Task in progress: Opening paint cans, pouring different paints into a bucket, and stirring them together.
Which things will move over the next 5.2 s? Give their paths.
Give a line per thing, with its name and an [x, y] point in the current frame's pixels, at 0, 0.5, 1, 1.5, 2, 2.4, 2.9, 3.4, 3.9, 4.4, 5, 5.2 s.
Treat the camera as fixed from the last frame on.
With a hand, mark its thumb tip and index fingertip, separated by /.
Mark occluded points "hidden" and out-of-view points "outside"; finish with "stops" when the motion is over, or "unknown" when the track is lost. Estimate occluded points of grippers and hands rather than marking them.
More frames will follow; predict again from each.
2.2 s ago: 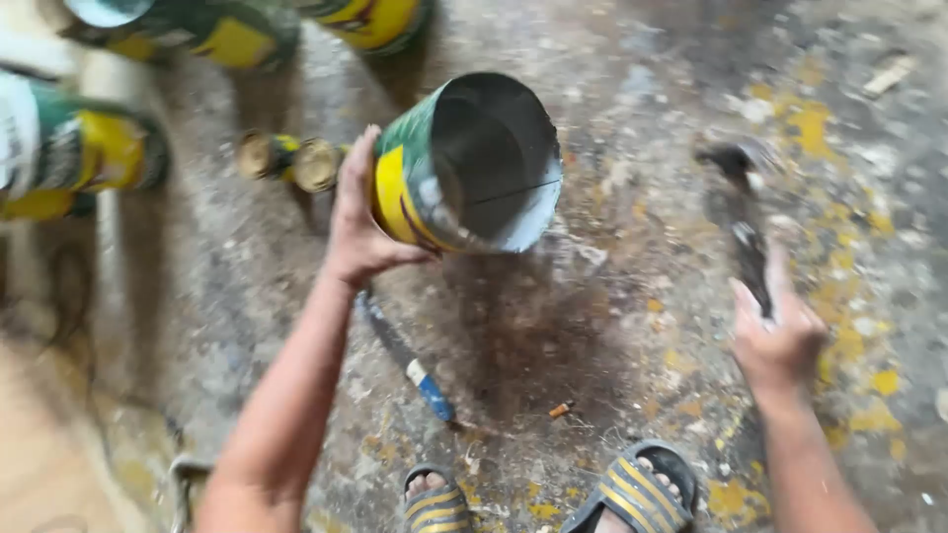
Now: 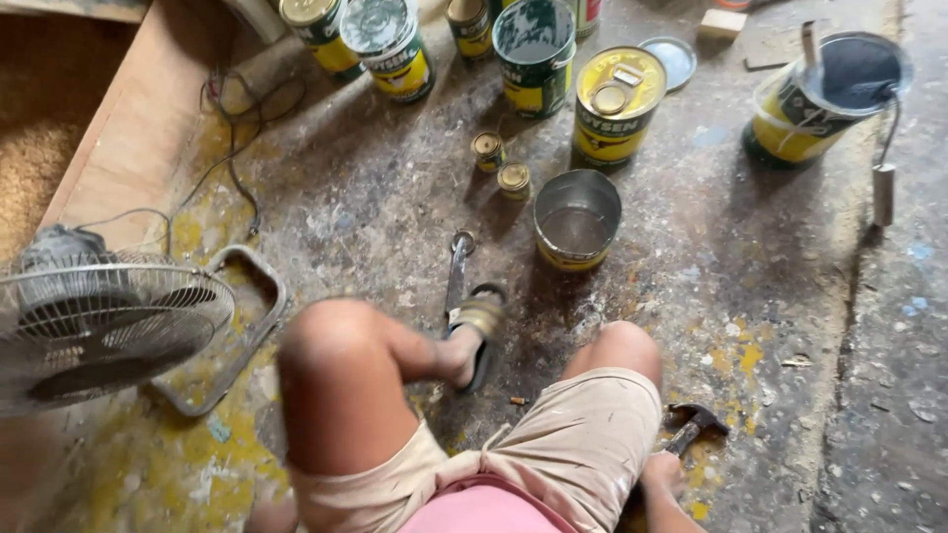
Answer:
claw hammer: [690, 431] [691, 453] [692, 483] stops
small paint tin with gold lid: [512, 182] [512, 182] [506, 194] [505, 198] [499, 198] [504, 192] [495, 206] stops
small tin of black paint: [487, 151] [487, 151] [487, 151] [487, 151] [487, 151] [487, 151] [474, 158] [471, 280] [479, 279] [480, 282] [481, 268] [487, 280]
small round lid with black-stained underside: [486, 144] [486, 144] [486, 144] [486, 144] [486, 144] [486, 144] [466, 153] [460, 276] [467, 276] [449, 260] [407, 241] [370, 252]
left hand: [298, 472]/[276, 447] [465, 249]/[457, 228] [510, 210]/[512, 185] [508, 204]/[511, 193] [505, 209]/[505, 193] [507, 201]/[503, 192] [471, 164]/[469, 139] [470, 287]/[472, 257] [471, 283]/[479, 259] [443, 264]/[456, 246] [385, 234]/[402, 215] [358, 246]/[359, 235]

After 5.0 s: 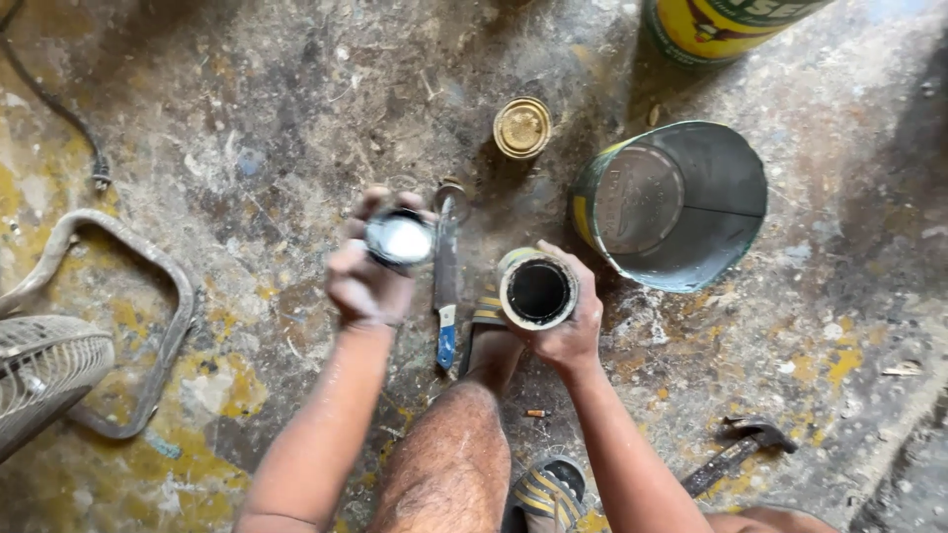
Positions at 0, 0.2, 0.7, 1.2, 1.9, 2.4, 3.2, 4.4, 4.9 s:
small tin of black paint: [536, 290] [547, 308] [563, 309] [528, 259] [782, 196] [790, 191] [753, 200] [823, 204] [750, 195]
small round lid with black-stained underside: [398, 237] [324, 206] [344, 180] stops
left hand: [361, 240]/[381, 186] [303, 205]/[298, 179] [439, 272]/[427, 216] [520, 310]/[507, 229] [680, 232]/[750, 146] [696, 231]/[777, 128] [688, 240]/[762, 156] [714, 247]/[739, 127] [654, 223]/[681, 117]
right hand: [496, 308]/[554, 251] [511, 341]/[571, 276] [527, 339]/[581, 283] [540, 373]/[582, 297] [659, 501]/[690, 438] [663, 490]/[694, 435] [660, 482]/[688, 430] [658, 472]/[686, 420] [666, 409]/[650, 376]

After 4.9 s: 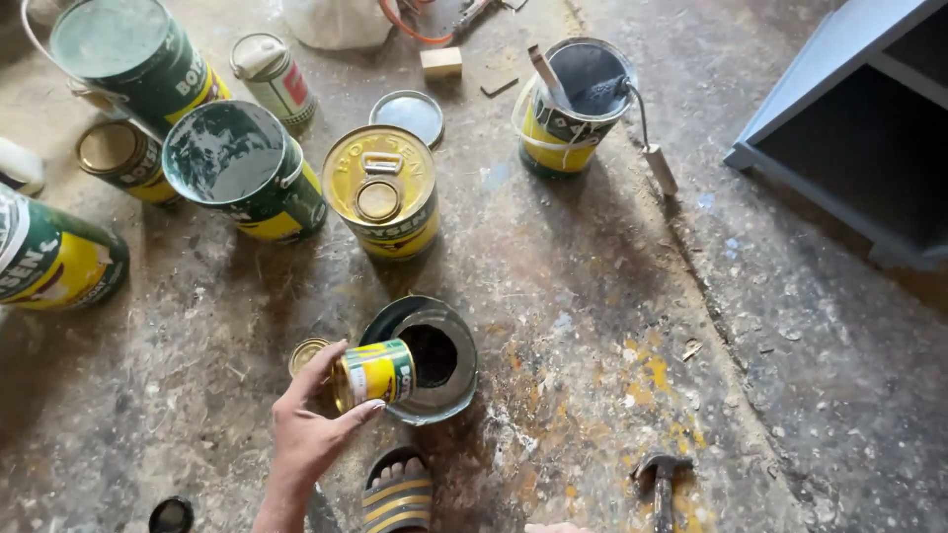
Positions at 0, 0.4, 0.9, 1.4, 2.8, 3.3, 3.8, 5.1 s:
small tin of black paint: [373, 375] [376, 374] [362, 365] [349, 387] [434, 417] hidden hidden hidden
left hand: [378, 408]/[346, 347] [388, 404]/[352, 346] [366, 409]/[328, 342] [337, 434]/[319, 368] unknown
right hand: [567, 528]/[541, 506] outside outside/[530, 532] outside [604, 493]/[617, 453] outside outside outside

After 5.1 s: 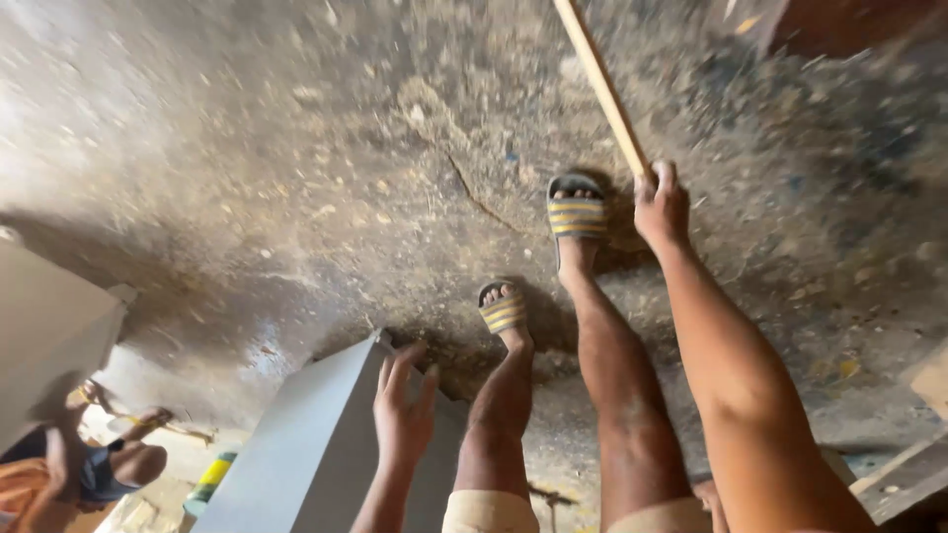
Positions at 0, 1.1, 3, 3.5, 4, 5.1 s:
long thin wooden stick: [607, 96] [441, 216] [581, 179] [581, 179] [581, 179] hidden
short wooden stirring stick: hidden outside outside [462, 122] hidden hidden
left hand: [435, 378]/[423, 351] [351, 265]/[329, 280] unknown
right hand: [640, 180]/[647, 171] [487, 218]/[518, 207] outside [529, 35]/[526, 44] [663, 14]/[667, 104] outside

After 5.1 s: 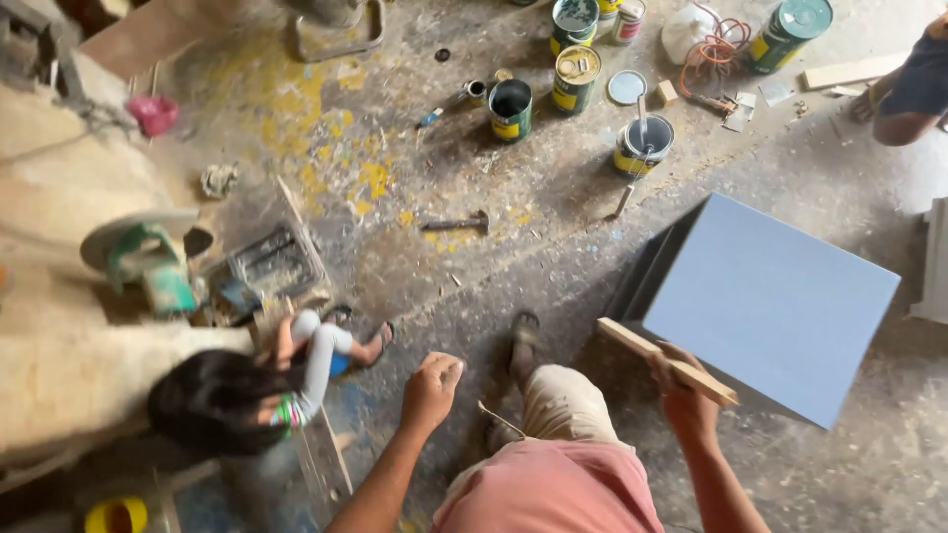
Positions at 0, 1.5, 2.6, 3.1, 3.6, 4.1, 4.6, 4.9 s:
short wooden stirring stick: [667, 363] [606, 106] [624, 122] stops
large Boysen can with gold top and handle: [575, 77] [575, 77] [575, 77] [653, 66] [642, 98] stops
round gold metal spout cap: hidden [670, 27] [670, 27] [670, 27] [670, 27] [629, 105] [630, 97] [635, 90]
left hand: [458, 373]/[456, 365] [535, 106]/[543, 104] [624, 107]/[621, 90] [628, 104]/[631, 92] [606, 124]/[619, 113] [611, 117]/[626, 102] [607, 114]/[618, 102] [561, 111]/[561, 104]
right hand: [655, 360]/[658, 348] [580, 153]/[592, 155] [690, 97]/[693, 95] [664, 73]/[674, 75] [638, 123]/[666, 119] [620, 131]/[625, 126] [620, 124]/[624, 121] [635, 116]/[633, 113]

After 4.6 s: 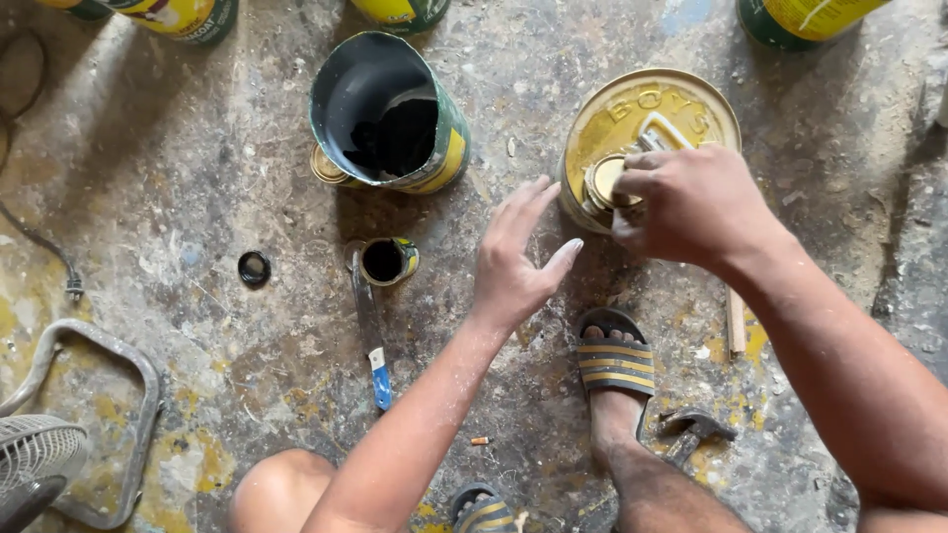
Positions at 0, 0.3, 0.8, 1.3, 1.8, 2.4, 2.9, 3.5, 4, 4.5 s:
small tin of black paint: [388, 261] [388, 261] [392, 270] [456, 267] [541, 251] [521, 265] [513, 274] [502, 284] [501, 292] [501, 297]
large Boysen can with gold top and handle: [647, 150] [647, 150] [647, 150] [647, 150] [616, 164] [568, 182] [537, 191] [514, 200] [514, 211] [509, 215]
round gold metal spout cap: [612, 182] [626, 173] [842, 257] hidden hidden [754, 246] stops
left hand: [577, 245]/[558, 187] [467, 324]/[439, 292] [422, 293]/[364, 267] [484, 287]/[437, 249] [557, 289]/[531, 225] [546, 299]/[515, 242] [544, 303]/[507, 252] [542, 307]/[496, 261] [541, 320]/[495, 269] [539, 316]/[496, 274]
right hand: [626, 212]/[617, 188] [650, 170]/[637, 169] [883, 258]/[874, 252] [695, 153]/[727, 113] [660, 147]/[683, 144] [617, 174]/[635, 179] [602, 196]/[608, 206] [569, 218]/[573, 225] [562, 232]/[567, 241] [555, 241]/[562, 250]

